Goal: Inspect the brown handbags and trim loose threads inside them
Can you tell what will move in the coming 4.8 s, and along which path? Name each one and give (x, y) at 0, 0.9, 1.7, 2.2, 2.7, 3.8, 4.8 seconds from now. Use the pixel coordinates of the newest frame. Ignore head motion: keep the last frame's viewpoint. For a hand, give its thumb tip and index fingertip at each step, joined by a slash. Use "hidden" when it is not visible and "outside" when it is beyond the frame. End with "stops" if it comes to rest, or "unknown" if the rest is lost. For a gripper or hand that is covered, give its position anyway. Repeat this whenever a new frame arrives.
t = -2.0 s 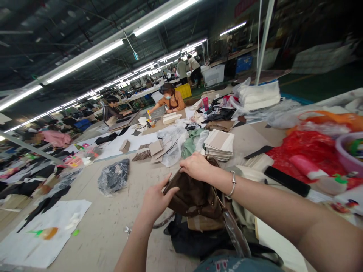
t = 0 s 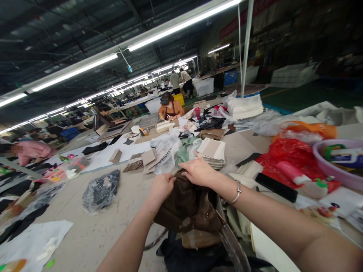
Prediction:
brown handbag: (187, 207) (190, 207) (190, 205) (195, 210) (192, 215) (192, 212) (190, 198)
left hand: (175, 179)/(173, 184) (181, 173)/(178, 177) (181, 172)/(175, 175) (163, 186)/(160, 194) (160, 206)/(157, 199) (178, 175)/(175, 178) (182, 179)/(177, 180)
right hand: (183, 175)/(181, 169) (184, 171)/(187, 170) (224, 223)/(222, 188) (206, 175)/(203, 173) (197, 179)/(195, 178) (193, 179)/(189, 172) (197, 180)/(196, 177)

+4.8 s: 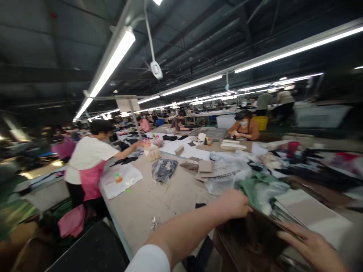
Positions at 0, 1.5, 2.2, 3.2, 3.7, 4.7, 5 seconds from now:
brown handbag: (252, 242) (251, 252) (253, 252) (249, 247) (249, 246) (251, 243) (252, 244)
left hand: (251, 213)/(241, 208) (235, 208)/(241, 195) (231, 199)/(227, 202) (228, 193)/(225, 196) (230, 195)/(228, 197) (230, 194)/(229, 196) (229, 192)/(228, 195)
right hand: (273, 230)/(270, 224) (254, 207)/(259, 213) (255, 205)/(258, 211) (254, 213)/(253, 198) (246, 201)/(247, 200) (247, 198)/(250, 201) (246, 196)/(251, 200)

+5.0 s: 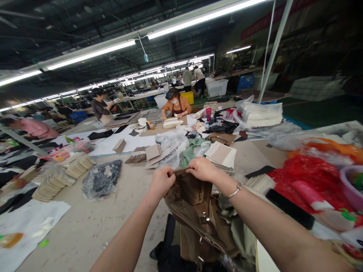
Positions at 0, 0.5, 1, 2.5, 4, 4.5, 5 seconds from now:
brown handbag: (197, 210) (193, 212) (192, 213) (201, 241) (206, 246) stops
left hand: (172, 176)/(172, 179) (172, 176)/(172, 178) (174, 177)/(171, 167) (179, 210)/(181, 188) (194, 198)/(189, 196) (192, 196)/(189, 200) (191, 194)/(188, 199)
right hand: (186, 171)/(191, 172) (186, 176)/(184, 166) (182, 171)/(187, 172) (208, 186)/(215, 189) (203, 189)/(204, 186) (203, 187)/(205, 186) (207, 200)/(201, 180)

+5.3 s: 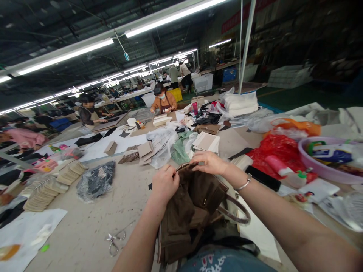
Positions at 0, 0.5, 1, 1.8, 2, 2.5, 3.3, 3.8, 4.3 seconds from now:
brown handbag: (190, 209) (191, 209) (193, 205) (196, 204) (195, 203) (196, 204) (198, 203) (197, 201) (195, 202)
left hand: (176, 173)/(175, 177) (184, 175)/(182, 168) (185, 166)/(185, 168) (186, 166)/(186, 167) (185, 165)/(185, 167) (184, 165)/(184, 166) (185, 164)/(186, 165) (183, 163)/(185, 164) (182, 163)/(184, 163)
right hand: (194, 170)/(190, 166) (194, 167)/(189, 166) (196, 166)/(190, 165) (197, 166)/(192, 166) (195, 168)/(189, 155) (190, 165)/(191, 165) (192, 166)/(190, 164) (192, 165)/(190, 161) (188, 167)/(186, 161)

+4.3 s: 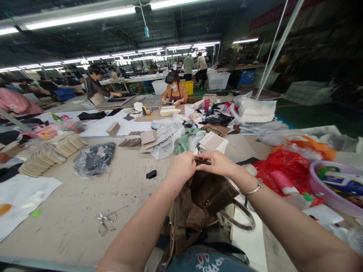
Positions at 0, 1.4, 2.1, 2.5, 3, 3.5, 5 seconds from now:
brown handbag: (200, 204) (196, 201) (184, 200) (186, 204) (190, 200) (194, 198) (194, 194)
left hand: (191, 160)/(193, 161) (184, 165)/(182, 167) (185, 168)/(182, 164) (187, 173)/(186, 175) (181, 166)/(181, 169) (181, 163)/(181, 166) (185, 166)/(184, 163)
right hand: (198, 166)/(196, 160) (196, 159)/(197, 161) (194, 159)/(196, 162) (193, 161)/(194, 164) (194, 161)/(191, 160) (193, 163)/(190, 158) (201, 158)/(202, 161)

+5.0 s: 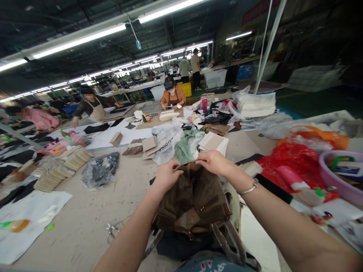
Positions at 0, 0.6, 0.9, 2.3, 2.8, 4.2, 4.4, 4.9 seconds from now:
left hand: (181, 171)/(181, 168) (181, 167)/(181, 168) (180, 167)/(180, 167) (186, 168)/(186, 162) (185, 163)/(185, 162) stops
right hand: (197, 162)/(199, 164) (203, 167)/(196, 150) (193, 167)/(188, 164) (191, 161)/(194, 162) (191, 160)/(195, 161) (195, 162)/(193, 160) stops

